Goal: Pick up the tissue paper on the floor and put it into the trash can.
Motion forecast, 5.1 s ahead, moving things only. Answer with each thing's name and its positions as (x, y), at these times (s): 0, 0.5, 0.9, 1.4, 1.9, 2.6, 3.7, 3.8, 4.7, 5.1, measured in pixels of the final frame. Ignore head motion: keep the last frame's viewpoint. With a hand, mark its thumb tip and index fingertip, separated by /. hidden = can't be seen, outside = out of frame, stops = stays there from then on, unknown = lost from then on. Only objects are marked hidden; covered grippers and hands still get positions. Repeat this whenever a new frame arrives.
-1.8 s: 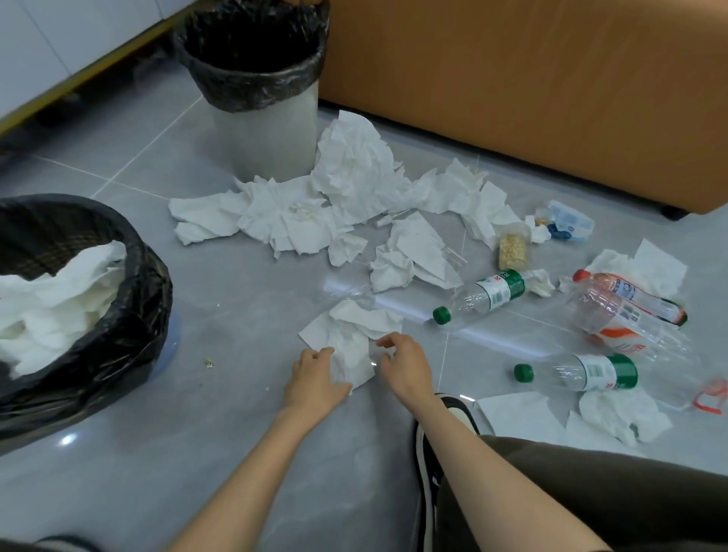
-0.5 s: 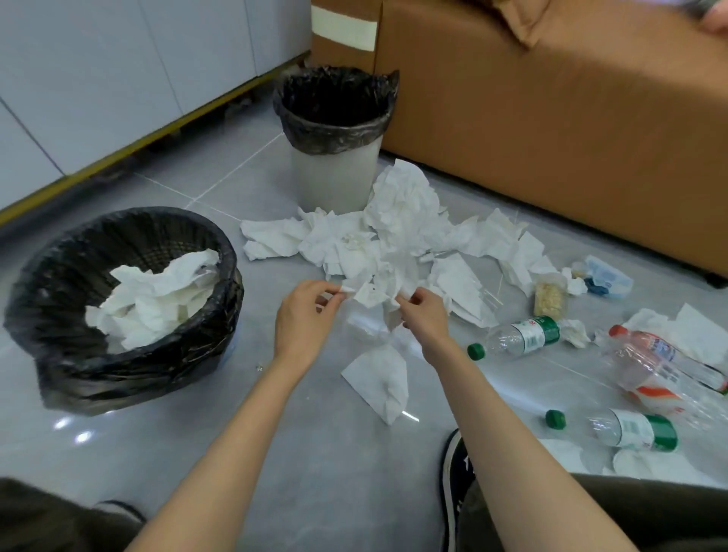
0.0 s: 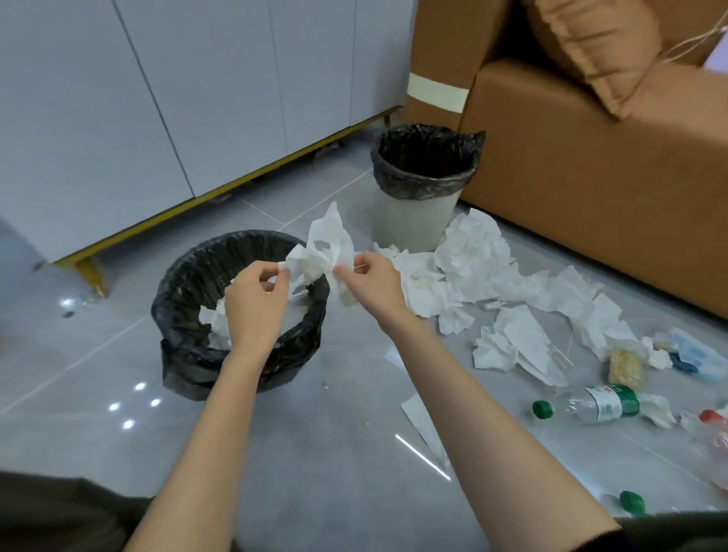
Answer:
crumpled white tissue: (322, 248) (274, 289) (271, 294) (268, 300) stops
white tissue sheet: (422, 422) (422, 422) (422, 422) (422, 422) (422, 422) (430, 418) (412, 360) (412, 353) (412, 353) (407, 329)
crumpled white tissue piece: (493, 351) (493, 351) (493, 351) (493, 351) (493, 351) (493, 351) (493, 351) (493, 351) (491, 337) (460, 314)
left hand: (281, 267)/(284, 268) (226, 296)/(212, 264) (292, 287)/(300, 263) (326, 300)/(312, 307) (347, 297)/(350, 271) (395, 411)/(400, 393) (412, 352)/(415, 338) (411, 343)/(414, 330) (410, 342)/(412, 329) (402, 318)/(406, 304)
right hand: (336, 267)/(343, 272) (309, 281)/(305, 269) (358, 292)/(349, 280) (358, 313)/(348, 301) (408, 321)/(401, 308) (455, 435)/(448, 418) (436, 357)/(436, 358) (453, 357)/(450, 355) (488, 361)/(476, 365) (469, 312)/(478, 308)

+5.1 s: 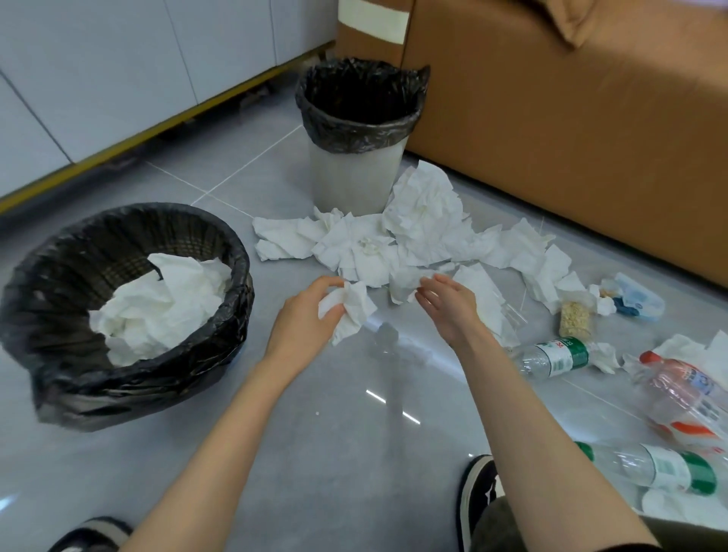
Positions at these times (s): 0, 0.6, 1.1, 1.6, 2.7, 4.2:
white tissue sheet: (350, 308) (96, 244) hidden hidden hidden hidden
crumpled white tissue piece: (411, 283) (196, 206) (177, 280) (177, 280) hidden hidden
folded white tissue: hidden (481, 335) (481, 335) (481, 335) (490, 325) (336, 326)
clear plastic scrap: (406, 350) (406, 350) (406, 350) (406, 350) (406, 350) (387, 349)
left hand: (341, 299)/(345, 281) (126, 239)/(123, 208) (128, 275)/(105, 236) (278, 272)/(285, 241) (393, 319)/(397, 298) (322, 321)/(329, 314)
right hand: (420, 281)/(430, 276) (221, 227)/(231, 212) (238, 259)/(222, 241) (372, 279)/(365, 266) (476, 352)/(478, 347) (383, 361)/(380, 345)

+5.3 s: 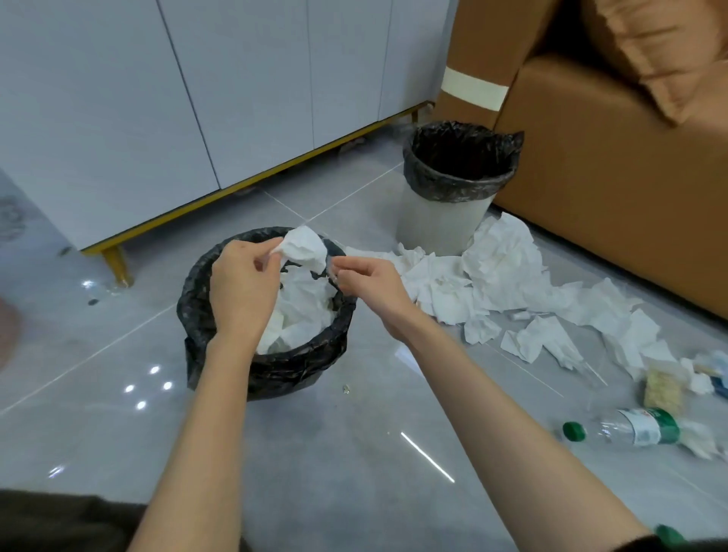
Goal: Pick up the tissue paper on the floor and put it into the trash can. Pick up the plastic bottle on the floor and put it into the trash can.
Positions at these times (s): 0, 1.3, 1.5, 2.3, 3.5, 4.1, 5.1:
folded white tissue: (300, 247) (286, 307) (284, 308) (285, 290) hidden hidden hidden
left hand: (276, 245)/(283, 229) (320, 330)/(324, 330) (318, 328)/(324, 323) (309, 328)/(329, 280) (641, 152)/(633, 124) outside outside
right hand: (342, 275)/(332, 262) (340, 306)/(352, 279) (340, 306)/(353, 283) (406, 308)/(401, 299) outside/(704, 164) outside outside

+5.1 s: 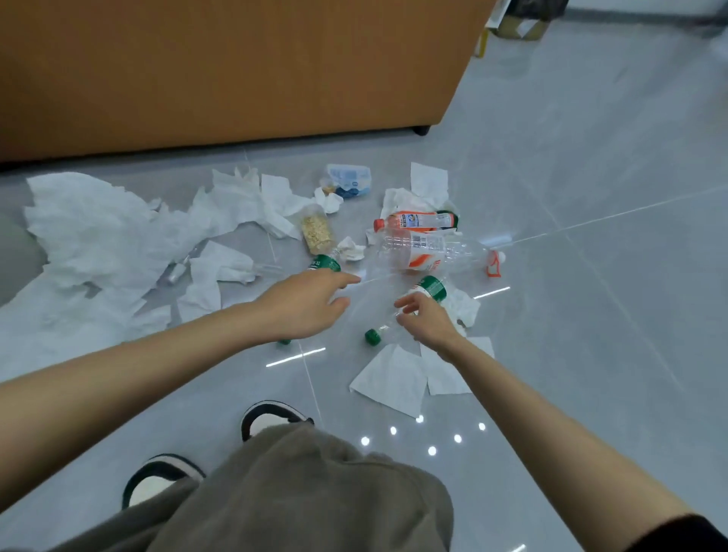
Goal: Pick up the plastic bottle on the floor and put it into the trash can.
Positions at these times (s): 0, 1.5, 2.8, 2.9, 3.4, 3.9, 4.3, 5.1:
flat white tissue sheet: (391, 379) (359, 376) (249, 281) (194, 266) outside outside outside outside
square white tissue sheet: (457, 370) (464, 363) (272, 263) (217, 248) outside outside outside hidden
left hand: (349, 292)/(362, 270) (347, 353)/(360, 334) (217, 258)/(233, 247) (143, 248)/(163, 231) outside unknown
right hand: (400, 315)/(396, 305) (417, 358)/(424, 341) (274, 256)/(271, 250) (226, 243)/(220, 233) outside outside outside (6, 284)/outside

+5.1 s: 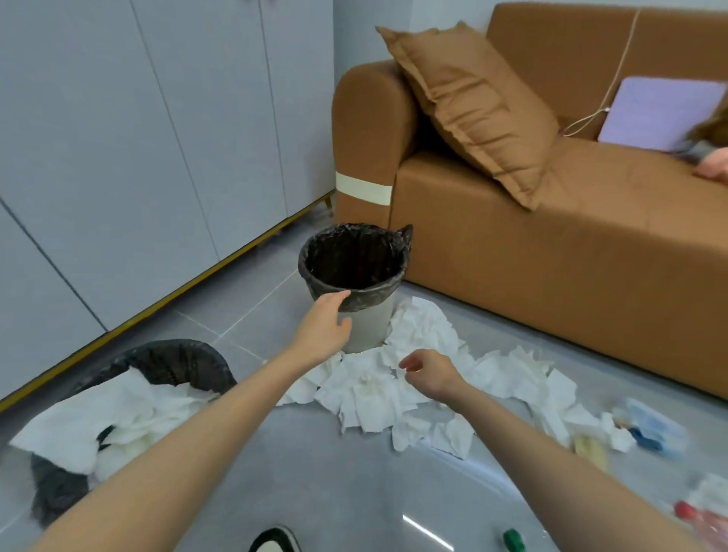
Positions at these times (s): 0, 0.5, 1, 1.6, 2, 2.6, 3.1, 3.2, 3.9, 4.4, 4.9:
small white tissue wad: (409, 432) (409, 432) (409, 432) (416, 453) (417, 439) (373, 411) (357, 414) (358, 414) (299, 357) (289, 367) (212, 351)
small white tissue scrap: hidden hidden hidden hidden hidden hidden hidden hidden (335, 380) (340, 396) (241, 368)
grey trash can with black liner: (355, 285) (356, 282) (362, 298) (363, 306) stops
left hand: (348, 314)/(347, 285) (373, 300)/(378, 276) (360, 316)/(383, 293) (374, 405)/(389, 392) (390, 417)/(388, 396) (368, 403)/(370, 396) (352, 404)/(355, 397) (353, 404)/(356, 397) (293, 346)/(298, 336) (280, 358)/(287, 347) (198, 344)/(207, 333)
right hand: (414, 372)/(399, 365) (436, 362)/(424, 356) (433, 362)/(423, 356) (422, 440)/(407, 426) (415, 437)/(423, 431) (407, 403)/(397, 397) (386, 417)/(380, 419) (388, 419)/(383, 417) (332, 408)/(324, 397) (351, 416)/(343, 410) (247, 363)/(255, 347)

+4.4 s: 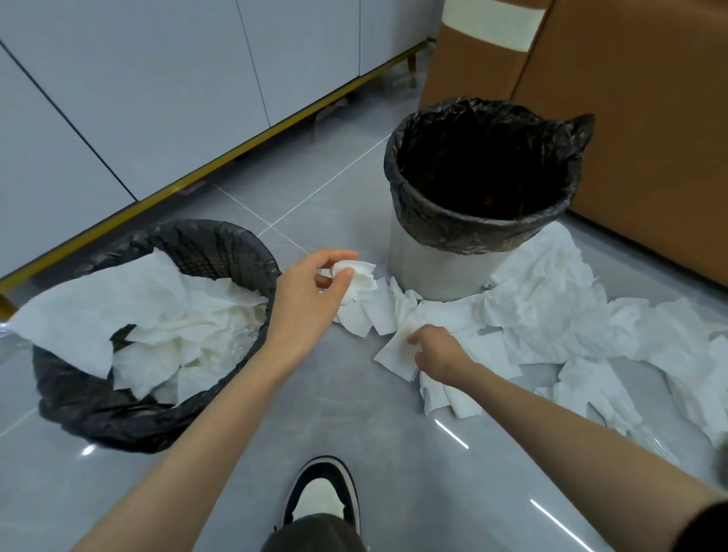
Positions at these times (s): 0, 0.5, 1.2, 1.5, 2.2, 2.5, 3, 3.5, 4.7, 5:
small white tissue wad: (354, 279) (251, 243) (216, 275) (216, 275) (216, 275) (216, 275) (216, 275) (216, 275) (216, 275) hidden
small white tissue scrap: (411, 322) (291, 275) hidden hidden hidden hidden hidden hidden hidden hidden
bunch of white tissues: (461, 381) (461, 381) (461, 381) (461, 381) (462, 377) (467, 383) (481, 385) (452, 403) (407, 294) (314, 245)
left hand: (348, 268)/(360, 254) (229, 231)/(241, 216) (303, 241)/(310, 221) (411, 322)/(420, 310) (444, 395)/(453, 376) (450, 412)/(456, 389) (480, 404)/(491, 341) (434, 391)/(446, 385) (368, 283)/(377, 287) (236, 245)/(249, 214)
right hand: (424, 350)/(412, 339) (300, 270)/(312, 247) (396, 296)/(385, 284) (463, 368)/(451, 356) (479, 437)/(471, 421) (493, 423)/(479, 411) (490, 373)/(495, 378) (474, 403)/(475, 401) (436, 300)/(434, 316) (326, 247)/(313, 229)

